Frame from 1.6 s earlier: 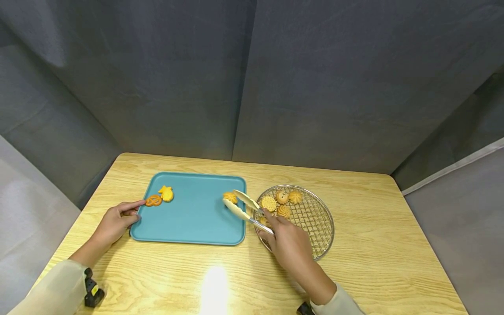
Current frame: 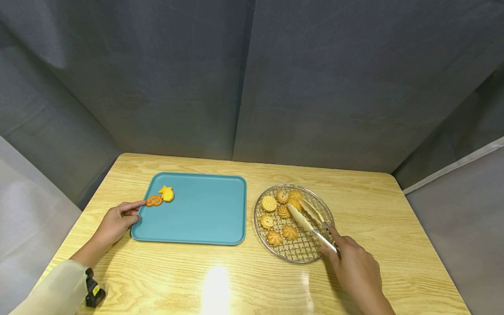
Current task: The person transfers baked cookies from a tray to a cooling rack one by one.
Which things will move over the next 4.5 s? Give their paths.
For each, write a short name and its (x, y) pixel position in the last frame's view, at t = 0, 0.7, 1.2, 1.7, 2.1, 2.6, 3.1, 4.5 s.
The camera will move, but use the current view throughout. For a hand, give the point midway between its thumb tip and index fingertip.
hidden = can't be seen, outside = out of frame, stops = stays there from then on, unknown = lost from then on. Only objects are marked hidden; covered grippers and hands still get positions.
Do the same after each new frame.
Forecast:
metal tongs with cream tips: (316, 227) (322, 232) (321, 232) (310, 229) (295, 225) (280, 223) (264, 219) (224, 215)
right hand: (329, 234) (335, 239) (333, 238) (323, 233) (310, 231) (294, 226) (279, 224) (241, 218)

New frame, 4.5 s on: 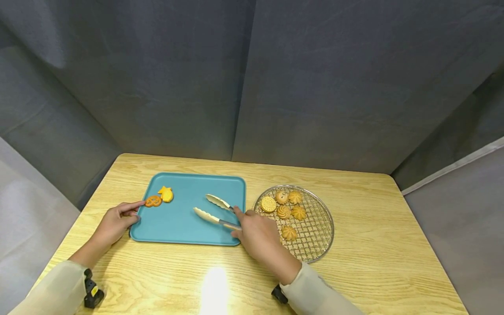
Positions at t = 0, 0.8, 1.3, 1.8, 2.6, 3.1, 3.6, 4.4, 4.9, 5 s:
metal tongs with cream tips: (224, 215) (204, 212) (194, 207) (189, 204) (186, 196) (187, 196) (189, 196) (195, 200) (201, 204) (202, 204)
bright yellow shaped cookie: (166, 194) (166, 194) (166, 194) (166, 194) (170, 186) (171, 186) (172, 186) (177, 189) (182, 192) (183, 193)
right hand: (240, 218) (221, 214) (210, 209) (205, 205) (201, 199) (203, 197) (205, 199) (212, 202) (218, 207) (220, 208)

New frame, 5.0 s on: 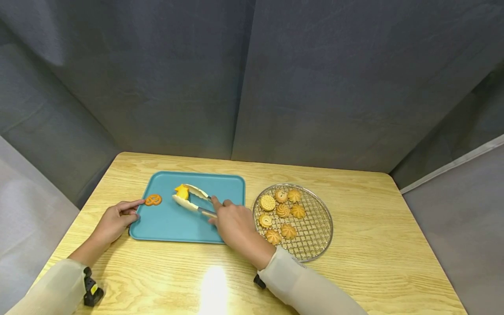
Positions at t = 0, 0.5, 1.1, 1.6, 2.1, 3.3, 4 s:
metal tongs with cream tips: (202, 203) (208, 209) (216, 214) (227, 218) (239, 224) (278, 238) (300, 245)
bright yellow shaped cookie: (183, 192) (187, 196) (194, 201) (204, 203) (216, 207) (253, 214) (275, 219)
right hand: (219, 207) (224, 212) (233, 218) (243, 222) (255, 227) (293, 241) (314, 250)

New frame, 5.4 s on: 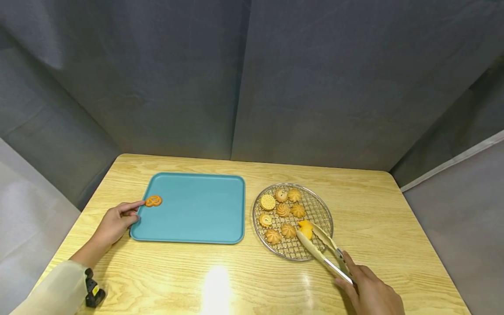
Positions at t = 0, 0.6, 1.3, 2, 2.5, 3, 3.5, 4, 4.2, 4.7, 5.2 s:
metal tongs with cream tips: (328, 254) (328, 251) (312, 247) (294, 241) (282, 236) (266, 230) (252, 223) (239, 219) (233, 219) (219, 217) (206, 216)
right hand: (343, 262) (343, 259) (327, 250) (310, 244) (296, 238) (283, 233) (268, 227) (255, 222) (250, 221) (236, 219) (223, 217)

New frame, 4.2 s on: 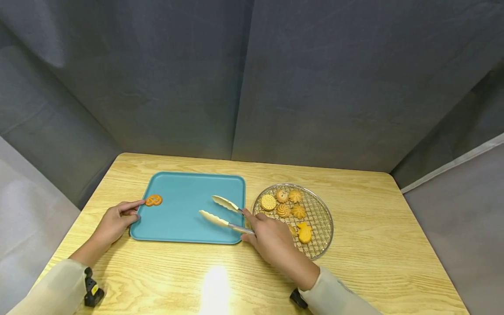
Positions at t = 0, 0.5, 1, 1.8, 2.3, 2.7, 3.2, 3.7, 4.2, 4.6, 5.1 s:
metal tongs with cream tips: (233, 218) (219, 216) (206, 215) (193, 209) (181, 206) (178, 204) (176, 204) (176, 203) (177, 203) (180, 204) (186, 205)
orange pretzel-shaped cookie: (154, 200) (154, 200) (154, 200) (154, 200) (154, 200) (154, 200) (154, 199) (155, 198) (156, 198) (159, 198) (164, 198)
right hand: (249, 220) (236, 218) (223, 216) (209, 210) (198, 206) (194, 205) (192, 204) (191, 204) (193, 205) (197, 206) (204, 207)

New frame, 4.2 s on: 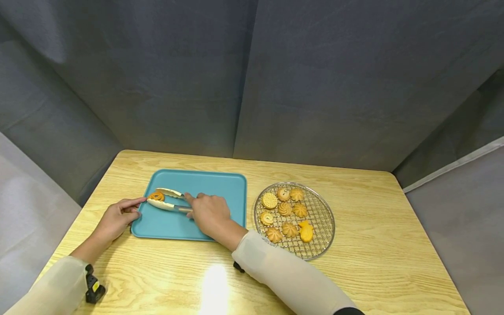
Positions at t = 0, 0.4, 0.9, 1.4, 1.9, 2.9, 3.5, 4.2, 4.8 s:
metal tongs with cream tips: (178, 201) (181, 202) (187, 203) (199, 207) (209, 210) (233, 212) (255, 212) (285, 213) (310, 215)
orange pretzel-shaped cookie: (157, 196) (160, 196) (165, 196) (174, 199) (183, 201) (206, 201) (229, 197) (262, 194) (286, 195)
right hand: (194, 203) (198, 204) (205, 205) (215, 208) (224, 212) (248, 216) (270, 217) (300, 219) (323, 223)

